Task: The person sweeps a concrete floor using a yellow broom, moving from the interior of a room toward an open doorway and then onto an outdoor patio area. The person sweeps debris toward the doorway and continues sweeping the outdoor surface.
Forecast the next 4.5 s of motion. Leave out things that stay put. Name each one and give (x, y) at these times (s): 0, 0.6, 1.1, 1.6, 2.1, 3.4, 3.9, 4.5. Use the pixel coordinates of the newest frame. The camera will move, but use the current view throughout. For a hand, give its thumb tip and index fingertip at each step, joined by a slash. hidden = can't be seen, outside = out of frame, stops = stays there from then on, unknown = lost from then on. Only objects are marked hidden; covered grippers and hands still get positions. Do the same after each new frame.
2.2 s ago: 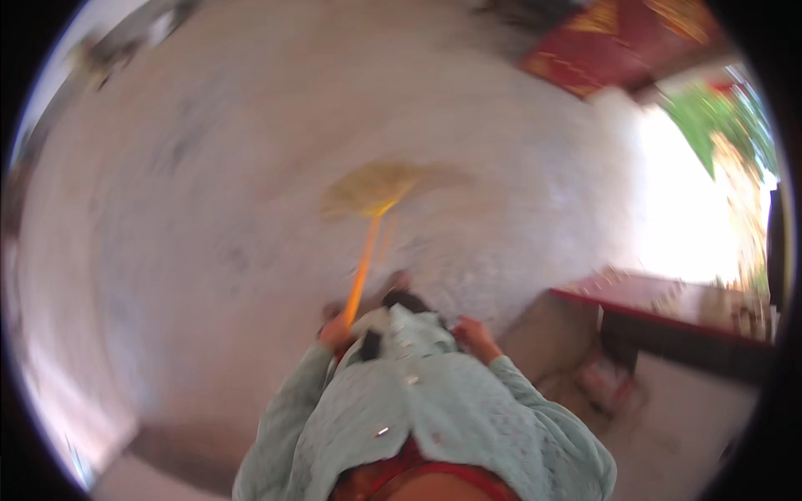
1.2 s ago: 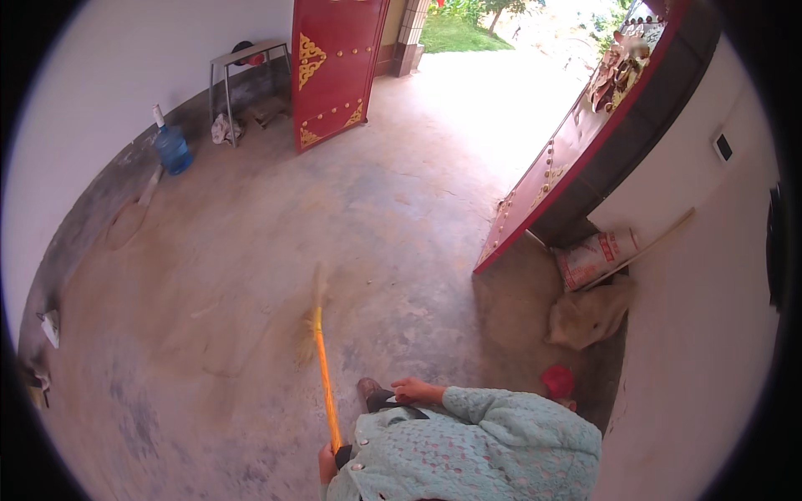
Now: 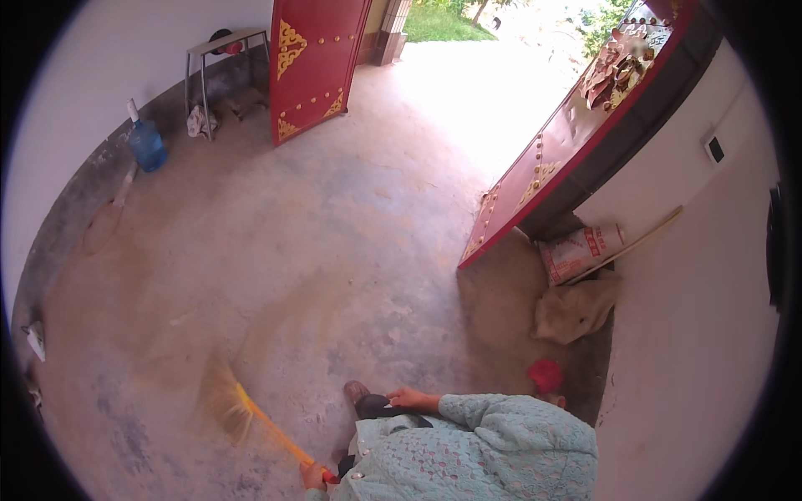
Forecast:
yellow broom with orange handle: (261, 417) (303, 329) (223, 408) (220, 449) (300, 350) (185, 424) (247, 342) (279, 291)
left hand: (320, 462)/(313, 458) (339, 425)/(336, 412) (330, 500)/(313, 490) (292, 481)/(287, 481) (345, 417)/(339, 408) (279, 480)/(277, 476) (276, 493)/(275, 491) (267, 483)/(264, 482)
right hand: (392, 405)/(386, 403) (396, 407)/(390, 407) (384, 400)/(377, 393) (395, 397)/(390, 392) (377, 377)/(378, 386) (229, 428)/(234, 428) (274, 345)/(274, 347) (312, 328)/(309, 328)

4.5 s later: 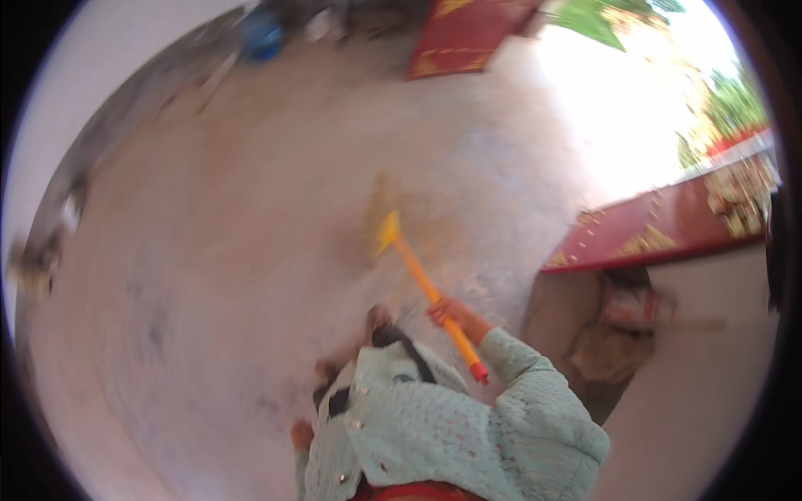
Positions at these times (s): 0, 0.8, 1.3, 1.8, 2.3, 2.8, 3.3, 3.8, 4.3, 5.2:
yellow broom with orange handle: (409, 259) (414, 228) (257, 316) (278, 324) (397, 224) (338, 201) (190, 298) (242, 262) (319, 188) (302, 203)
left hand: (310, 427)/(307, 426) (308, 383)/(308, 386) (304, 439)/(301, 434) (321, 472)/(319, 469) (275, 420)/(273, 416) (288, 440)/(286, 438) (247, 416)/(249, 412) (238, 431)/(240, 429) (219, 391)/(221, 389) (227, 400)/(229, 398)
right hand: (431, 308)/(427, 306) (421, 291)/(420, 279) (320, 357)/(304, 339) (301, 334)/(304, 337) (413, 247)/(415, 250) (370, 236)/(372, 238) (232, 312)/(224, 306) (273, 272)/(271, 276) (339, 222)/(338, 222) (319, 231)/(321, 227)

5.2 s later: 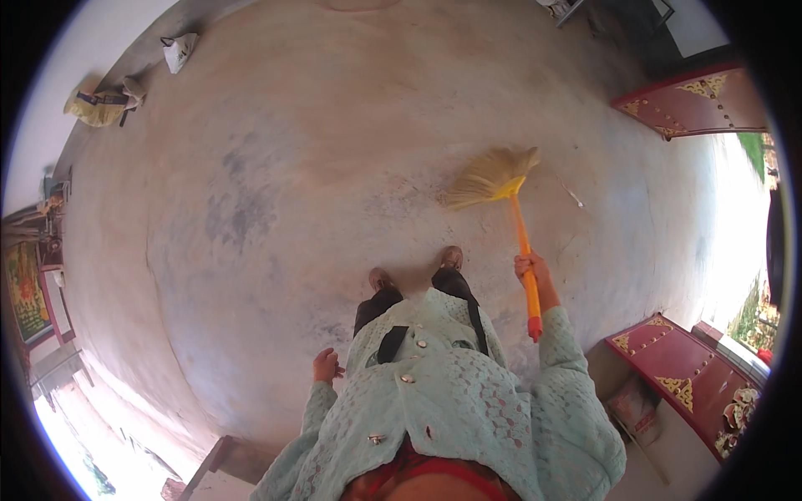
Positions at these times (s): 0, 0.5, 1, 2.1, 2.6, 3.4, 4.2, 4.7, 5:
yellow broom with orange handle: (518, 213) (409, 196) (367, 192) (456, 204) (520, 201) (408, 154) (401, 147) (537, 147) (455, 116)
left hand: (335, 354)/(333, 349) (339, 368)/(337, 362) (342, 395)/(340, 390) (336, 337)/(338, 332) (345, 315)/(344, 315) (338, 336)/(337, 331) (308, 330)/(308, 327) (309, 289)/(309, 286) (312, 293)/(312, 288)
right hand: (522, 255)/(523, 249) (459, 275)/(449, 250) (383, 222)/(385, 222) (475, 260)/(472, 248) (511, 251)/(512, 246) (454, 225)/(447, 200) (432, 177)/(432, 177) (542, 186)/(543, 181) (494, 191)/(491, 169)

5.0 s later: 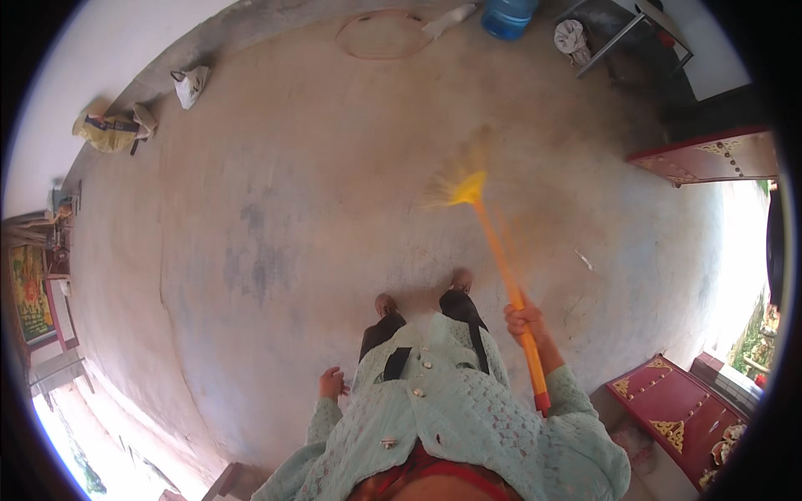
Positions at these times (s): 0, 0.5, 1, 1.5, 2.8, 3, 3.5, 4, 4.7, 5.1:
yellow broom with orange handle: (487, 229) (408, 202) (560, 231) (455, 262) (417, 161) (418, 152) (529, 136) (401, 81) (562, 149) (507, 117)
left hand: (342, 373)/(340, 367) (336, 397)/(333, 391) (341, 371)/(340, 365) (345, 363)/(344, 357) (346, 331)/(343, 326) (346, 295)/(345, 292) (326, 259)/(326, 257) (343, 285)/(340, 283) (346, 242)/(344, 242) (350, 235)/(348, 233)
right hand: (517, 311)/(516, 284) (423, 235)/(424, 230) (558, 265)/(558, 261) (489, 329)/(485, 305) (449, 209)/(441, 195) (446, 187)/(442, 181) (540, 183)/(538, 172) (431, 118)/(425, 112) (564, 175)/(563, 176) (527, 176)/(522, 162)

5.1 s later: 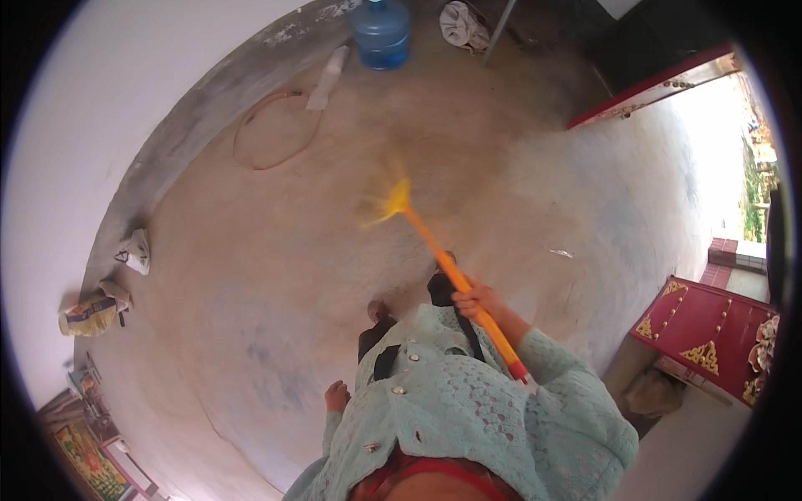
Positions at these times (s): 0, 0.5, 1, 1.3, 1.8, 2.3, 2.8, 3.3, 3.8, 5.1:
yellow broom with orange handle: (422, 233) (469, 234) (483, 216) (365, 235) (438, 182) (551, 199) (517, 200) (505, 116) (447, 101) (541, 92)
left hand: (343, 385)/(340, 379) (341, 386)/(338, 380) (339, 376)/(337, 371) (338, 385)/(336, 380) (334, 371)/(332, 365) (342, 310)/(341, 310) (351, 270)/(351, 269) (335, 245)/(336, 243) (348, 236)/(344, 234) (377, 212)/(374, 212)
right hand: (462, 296)/(455, 274) (483, 275)/(485, 263) (504, 283)/(507, 257) (407, 279)/(399, 265) (455, 214)/(454, 211) (539, 238)/(541, 230) (521, 230)/(522, 228) (519, 178)/(519, 164) (470, 130)/(466, 127) (547, 125)/(545, 120)

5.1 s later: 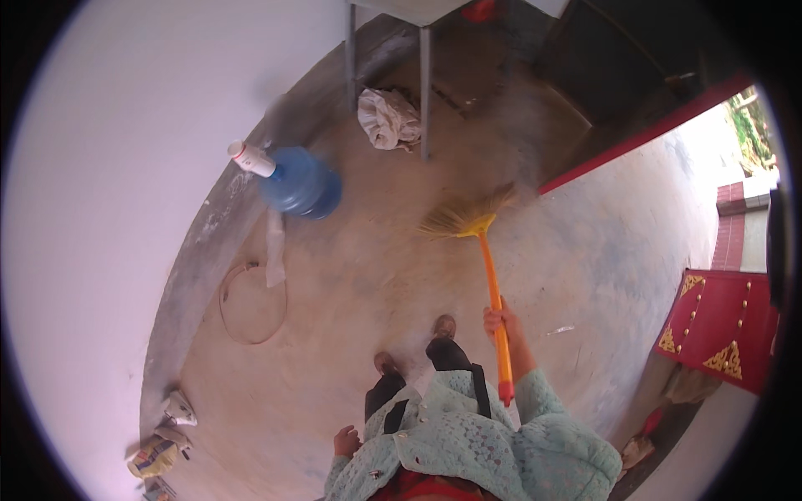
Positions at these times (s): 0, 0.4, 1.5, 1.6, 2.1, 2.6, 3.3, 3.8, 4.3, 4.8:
yellow broom with orange handle: (486, 250) (455, 214) (526, 225) (527, 201) (519, 158) (517, 207) (540, 255) (497, 269) (583, 283) (602, 323)
left hand: (356, 431)/(354, 426) (345, 422)/(344, 416) (340, 349)/(341, 343) (341, 342)/(342, 339) (316, 367)/(317, 361) (331, 341)/(331, 335) (319, 323)/(320, 318) (326, 297)/(327, 295) (321, 298)/(320, 297) (389, 271)/(391, 264)
right hand: (497, 306)/(495, 291) (483, 250)/(476, 248) (535, 302)/(534, 279) (540, 273)/(537, 255) (526, 192)/(522, 188) (504, 283)/(508, 265) (525, 291)/(528, 288) (490, 330)/(492, 313) (557, 327)/(564, 316) (557, 375)/(569, 361)

